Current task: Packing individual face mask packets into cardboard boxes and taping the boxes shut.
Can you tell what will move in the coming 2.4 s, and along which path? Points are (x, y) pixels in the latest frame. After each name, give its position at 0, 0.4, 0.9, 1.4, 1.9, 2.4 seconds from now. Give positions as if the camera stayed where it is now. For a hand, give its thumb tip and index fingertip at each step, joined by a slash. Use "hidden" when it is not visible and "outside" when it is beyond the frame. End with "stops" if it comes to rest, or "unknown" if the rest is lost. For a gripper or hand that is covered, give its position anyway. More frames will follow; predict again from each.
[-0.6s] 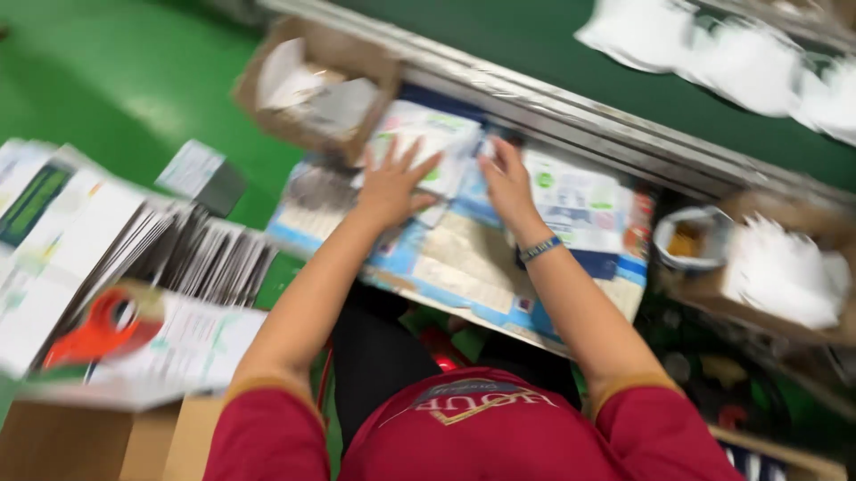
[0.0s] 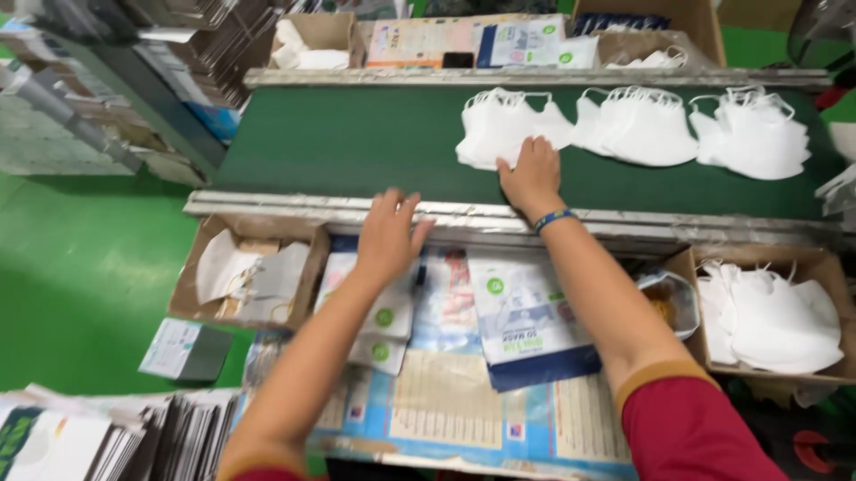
stack of white face masks: (511, 131) (532, 132) (431, 248) (409, 474) (426, 468) (436, 467)
left hand: (432, 226)/(419, 204) (529, 144)/(498, 122) (434, 266)/(384, 188) (414, 472)/(369, 413) (427, 461)/(398, 415) (410, 478)/(407, 432)
right hand: (498, 163)/(528, 141) (518, 157)/(546, 139) (499, 230)/(467, 213) (445, 439)/(432, 409) (442, 446)/(434, 413) (452, 469)/(447, 431)

